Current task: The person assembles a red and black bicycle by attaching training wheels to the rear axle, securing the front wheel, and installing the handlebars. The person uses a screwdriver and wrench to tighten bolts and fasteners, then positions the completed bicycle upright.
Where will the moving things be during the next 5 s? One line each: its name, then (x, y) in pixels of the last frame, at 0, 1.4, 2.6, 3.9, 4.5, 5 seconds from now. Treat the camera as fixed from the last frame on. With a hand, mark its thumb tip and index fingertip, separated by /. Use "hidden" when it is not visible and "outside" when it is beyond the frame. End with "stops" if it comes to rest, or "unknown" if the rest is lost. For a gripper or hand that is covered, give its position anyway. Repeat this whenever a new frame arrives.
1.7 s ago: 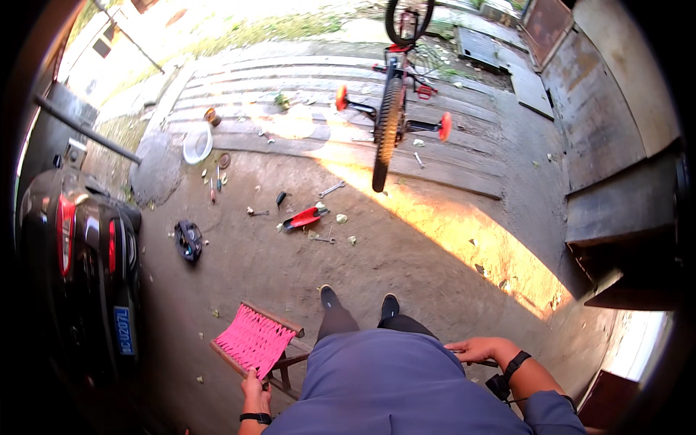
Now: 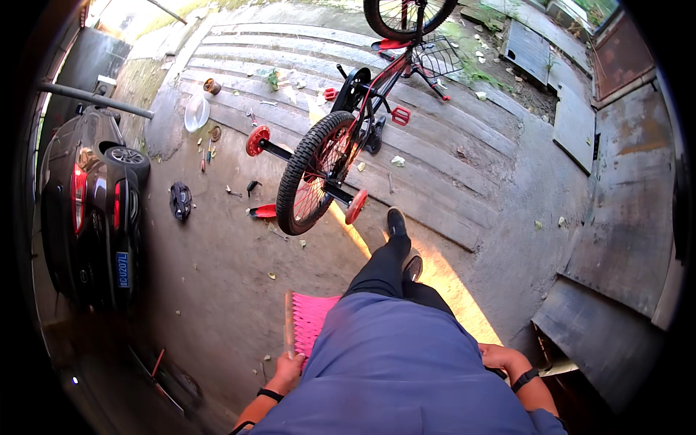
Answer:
pink woven folding stool: (310, 323) (449, 309) (509, 178) hidden hidden hidden
left hand: (301, 353)/(299, 356) (471, 304)/(473, 310) (499, 231)/(500, 236) (377, 229)/(379, 227) (351, 169)/(340, 171) (332, 163)/(322, 166)
right hand: (466, 362)/(459, 351) (531, 131)/(528, 136) (448, 102)/(436, 97) (419, 107)/(411, 100) (358, 105)/(353, 103) (362, 93)/(358, 91)

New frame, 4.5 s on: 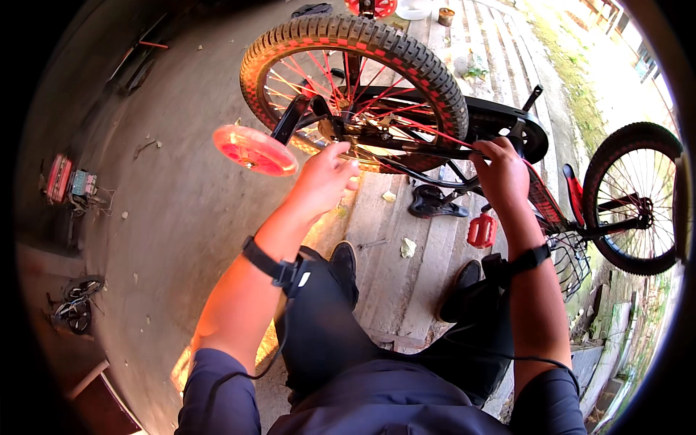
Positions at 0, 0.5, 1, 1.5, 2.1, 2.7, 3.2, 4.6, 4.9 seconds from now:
left hand: (356, 163)/(350, 150) (360, 130)/(354, 120) (360, 128)/(359, 118) (356, 127)/(355, 122) (356, 127)/(352, 121) (356, 127)/(349, 120) (352, 131)/(350, 129) (276, 142)/(213, 120) (283, 143)/(217, 119)
right hand: (475, 155)/(476, 147) (497, 159)/(499, 151) (496, 155)/(497, 151) (497, 158)/(496, 154) (491, 155)/(492, 155) (527, 171)/(525, 163) (529, 173)/(527, 167) (518, 170)/(526, 163) (519, 170)/(527, 161)

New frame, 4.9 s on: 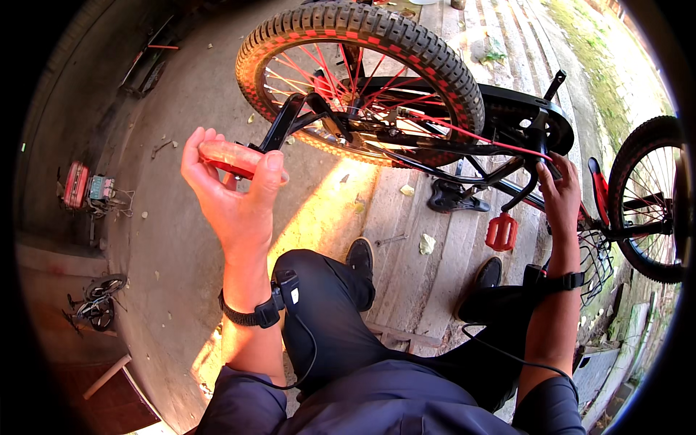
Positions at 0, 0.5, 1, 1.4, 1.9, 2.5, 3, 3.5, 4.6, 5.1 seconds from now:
left hand: (272, 152)/(204, 131) (272, 148)/(205, 132) (271, 144)/(205, 131) (250, 143)/(209, 135) (288, 212)/(325, 211) (225, 189)/(221, 158) (235, 198)/(225, 165) (231, 187)/(223, 162) (307, 264)/(306, 247) (308, 259)/(306, 242)
right hand: (542, 165)/(551, 155) (537, 167)/(550, 153) (536, 165)/(550, 151) (537, 166)/(550, 153) (536, 166)/(550, 152) (537, 166)/(552, 152) (540, 164)/(550, 152) (539, 166)/(551, 152) outside outside

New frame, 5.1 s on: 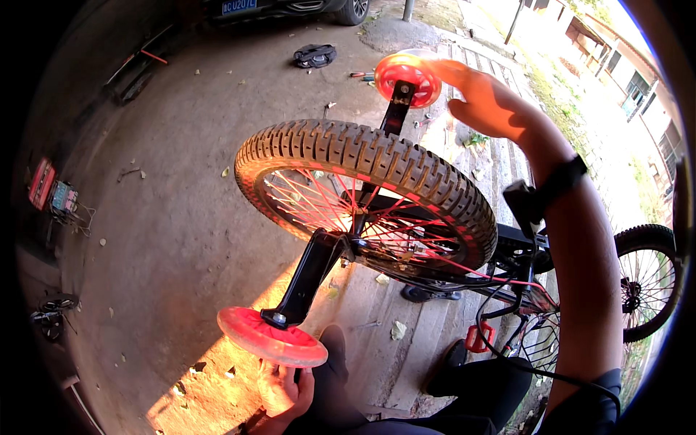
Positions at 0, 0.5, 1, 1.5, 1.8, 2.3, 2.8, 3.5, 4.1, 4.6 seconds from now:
left hand: (302, 368)/(299, 352) (312, 368)/(309, 354) (305, 379)/(305, 367) (320, 375)/(318, 365) (317, 372)/(313, 362) (313, 371)/(309, 363) (310, 371)/(306, 361) (306, 366)/(301, 358) (313, 370)/(307, 360) (310, 372)/(306, 362)
right hand: (461, 104)/(440, 78) (480, 114)/(464, 99) (548, 306)/(544, 292) (556, 347)/(554, 336) (566, 351)/(567, 340) (610, 317)/(611, 314) (532, 377)/(532, 365) (512, 393)/(515, 379) (516, 386)/(514, 375) (517, 385)/(515, 376)

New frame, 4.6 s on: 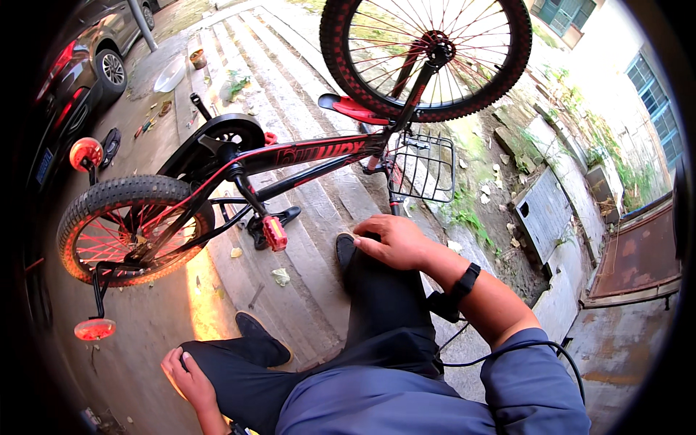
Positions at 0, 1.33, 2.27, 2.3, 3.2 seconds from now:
left hand: (184, 357)/(179, 352) (190, 357)/(184, 352) (204, 365)/(190, 357) (205, 364)/(192, 356) (221, 414)/(213, 409)
right hand: (359, 242)/(359, 233) (365, 237)/(366, 229) (324, 254)/(324, 248) (322, 257)/(323, 250) (306, 325)/(314, 310)

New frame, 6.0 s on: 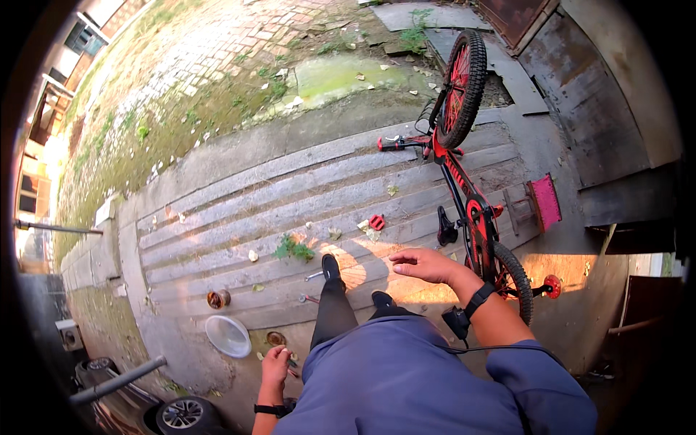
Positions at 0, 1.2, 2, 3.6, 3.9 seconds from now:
red and black bicycle with training wheels: (473, 207) (473, 207) (478, 213) (482, 195) (488, 189)
left hand: (286, 349)/(287, 347) (365, 96)/(366, 94) (418, 111)/(422, 106) (439, 90)/(443, 91) (454, 95)/(456, 96)
right hand: (396, 271)/(393, 259) (434, 231)/(433, 240) (444, 235)/(446, 241) (443, 253)/(444, 251) (451, 247)/(450, 247)

